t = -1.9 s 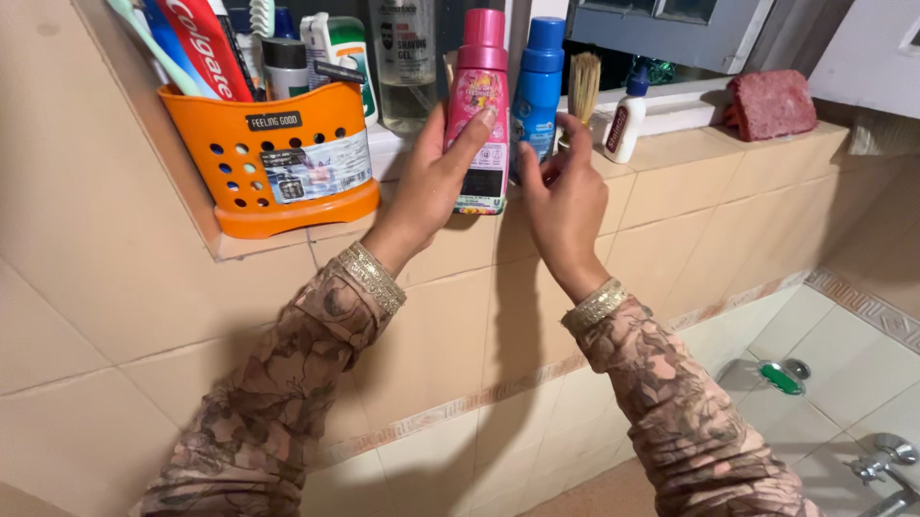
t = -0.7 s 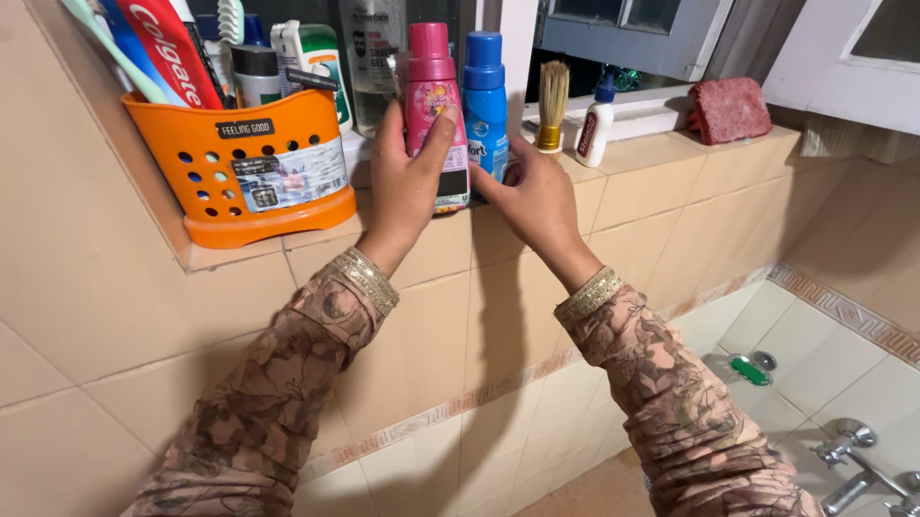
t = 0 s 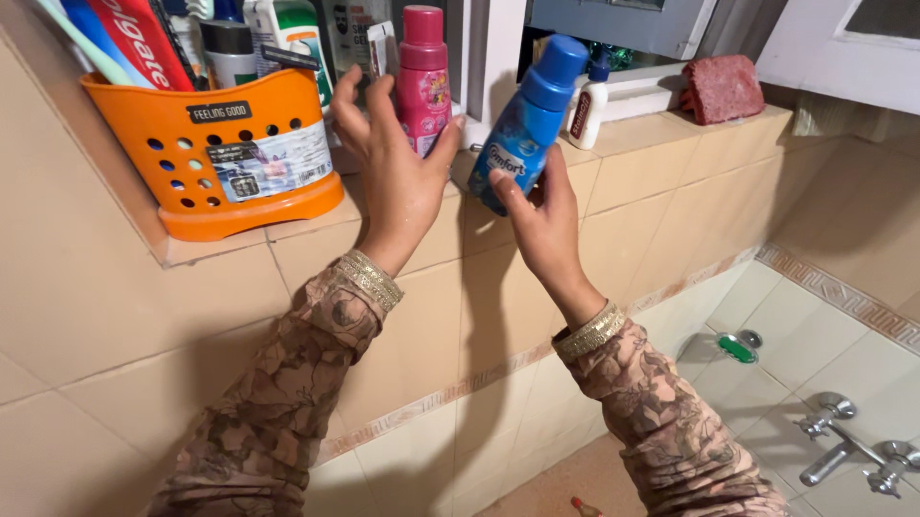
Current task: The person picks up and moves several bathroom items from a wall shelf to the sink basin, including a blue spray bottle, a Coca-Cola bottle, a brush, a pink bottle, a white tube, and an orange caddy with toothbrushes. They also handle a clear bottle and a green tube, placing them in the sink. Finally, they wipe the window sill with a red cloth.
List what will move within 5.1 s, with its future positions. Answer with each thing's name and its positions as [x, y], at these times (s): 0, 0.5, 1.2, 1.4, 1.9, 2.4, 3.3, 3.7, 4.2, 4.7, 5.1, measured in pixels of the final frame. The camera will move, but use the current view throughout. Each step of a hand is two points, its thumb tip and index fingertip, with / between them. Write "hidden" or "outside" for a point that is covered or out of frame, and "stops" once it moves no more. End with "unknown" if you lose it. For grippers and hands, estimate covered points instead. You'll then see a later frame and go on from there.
pink plastic bottle: [424, 95] [428, 137] [428, 137] hidden hidden hidden hidden hidden hidden hidden hidden
blue Comfort bottle: [528, 126] [534, 218] [627, 375] [684, 413] outside outside outside outside hidden hidden hidden
left hand: [458, 122]/[389, 74] [535, 249]/[484, 177] [656, 346]/[647, 338] [714, 396]/[710, 387] outside outside outside outside unknown
right hand: [497, 173]/[514, 145] [542, 260]/[532, 216] [589, 424]/[647, 395] [639, 457]/[677, 433] outside outside outside outside unknown

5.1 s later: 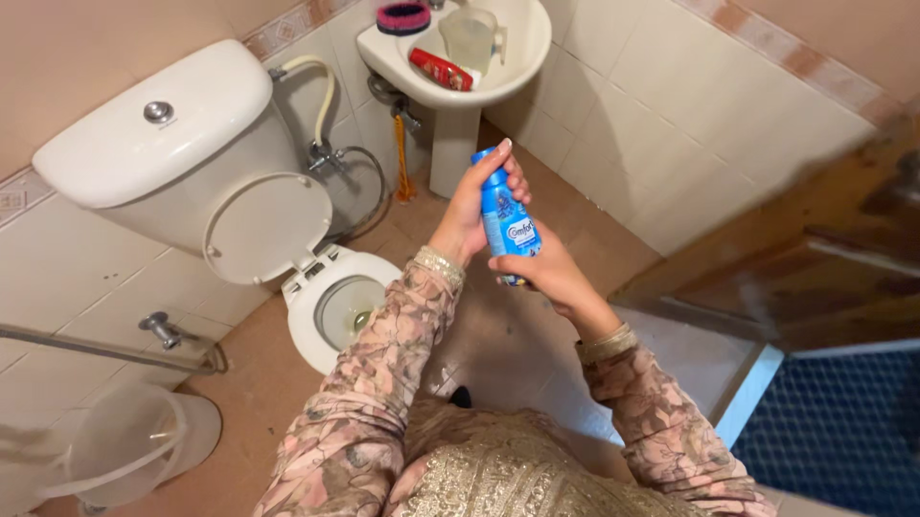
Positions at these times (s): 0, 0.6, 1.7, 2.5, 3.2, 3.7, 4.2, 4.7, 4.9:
blue Comfort bottle: [505, 215] [578, 95] [486, 49] [493, 59] [499, 67] [499, 67] hidden hidden hidden
left hand: [506, 143]/[504, 167] [563, 29]/[572, 55] [459, 67]/[471, 62] [475, 91]/[469, 81] [518, 227]/[495, 212] [570, 427]/[529, 411] outside outside outside
right hand: [497, 258]/[504, 229] [578, 133]/[572, 118] [505, 70]/[500, 49] [486, 30]/[476, 37] [459, 113]/[455, 138] [450, 280]/[455, 314] [402, 439]/[415, 478] outside outside

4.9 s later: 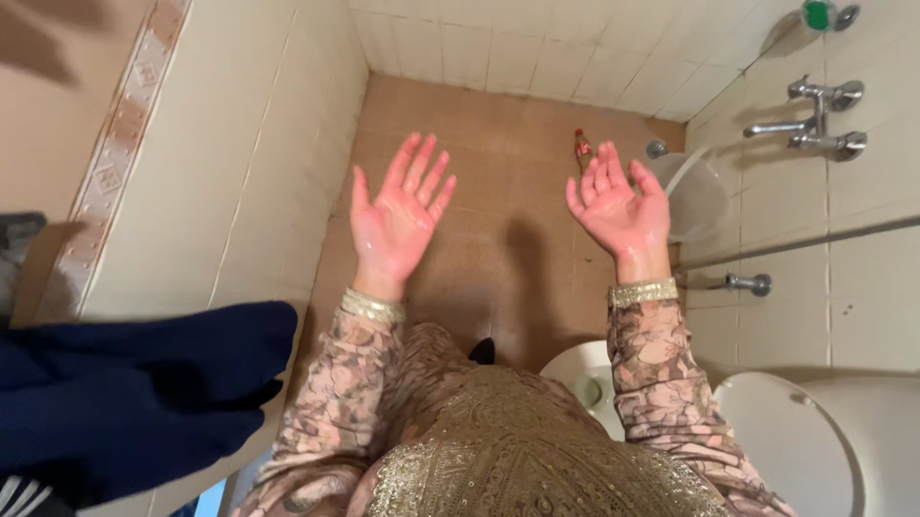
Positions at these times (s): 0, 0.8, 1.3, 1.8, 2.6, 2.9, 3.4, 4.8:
Coca-Cola bottle: [584, 149] [584, 149] [584, 149] [584, 149] [584, 149] [584, 149] [584, 149] [642, 74]
left hand: [355, 162]/[416, 134] outside outside outside outside [572, 19]/[585, 45] [579, 57]/[593, 75] [636, 12]/[638, 35]
right hand: [632, 162]/[611, 145] outside outside [683, 79]/[675, 60] [604, 89]/[601, 81] [597, 133]/[598, 132] [570, 166]/[588, 165] [625, 61]/[626, 67]

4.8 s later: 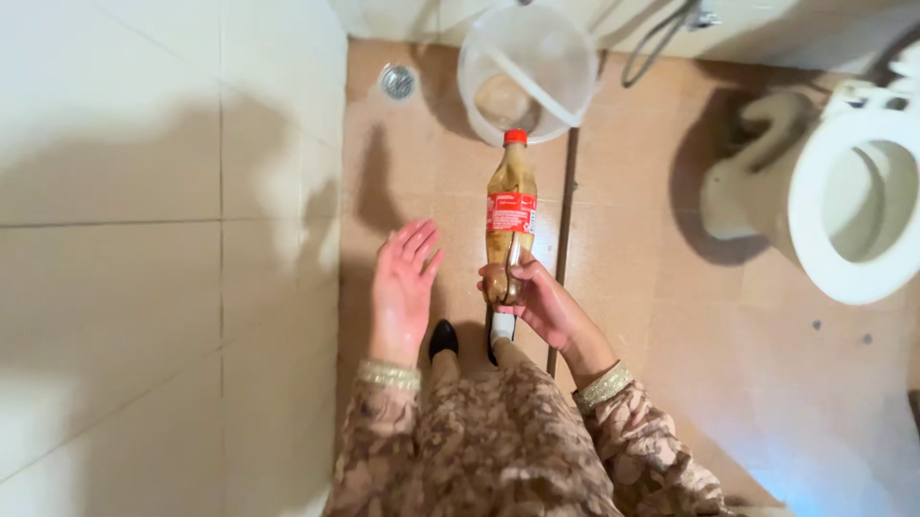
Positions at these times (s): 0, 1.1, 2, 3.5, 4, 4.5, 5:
Coca-Cola bottle: [509, 218] outside outside outside outside outside outside
left hand: [392, 240]/[419, 223] outside outside outside outside outside outside
right hand: [518, 268]/[498, 249] outside outside outside outside outside outside

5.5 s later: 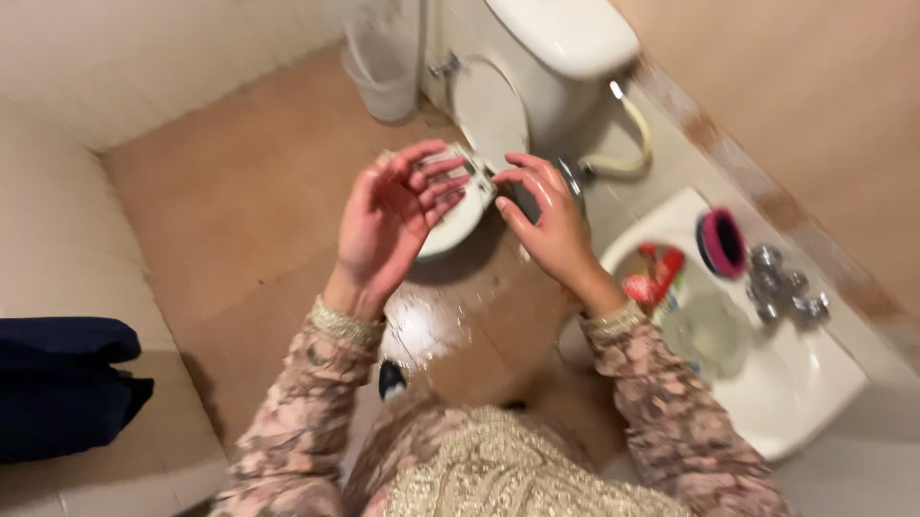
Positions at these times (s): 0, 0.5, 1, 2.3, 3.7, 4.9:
left hand: [382, 154]/[443, 144] [6, 52]/outside outside outside outside outside
right hand: [500, 203]/[500, 180] outside outside outside outside outside

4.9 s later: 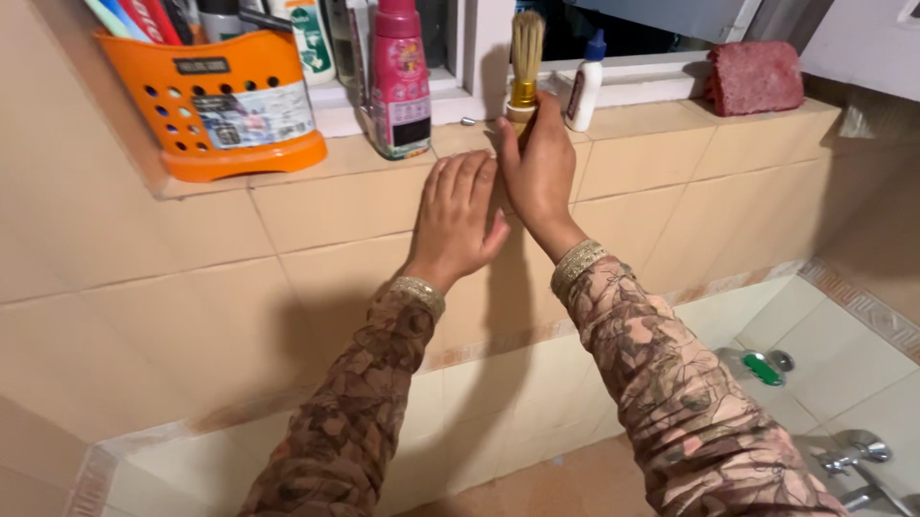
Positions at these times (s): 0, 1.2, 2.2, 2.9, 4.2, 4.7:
wooden-handled shaving brush: [523, 86] [597, 280] [601, 305] [621, 321] [660, 334] [670, 311]
left hand: [500, 212]/[490, 156] [582, 243]/[603, 235] [576, 280]/[580, 277] [566, 291]/[575, 290] [567, 275]/[632, 285] [544, 274]/[604, 282]
right hand: [505, 119]/[533, 91] [624, 295]/[581, 285] [636, 312]/[608, 313] [656, 329]/[630, 334] [681, 352]/[685, 347] [673, 339]/[693, 327]

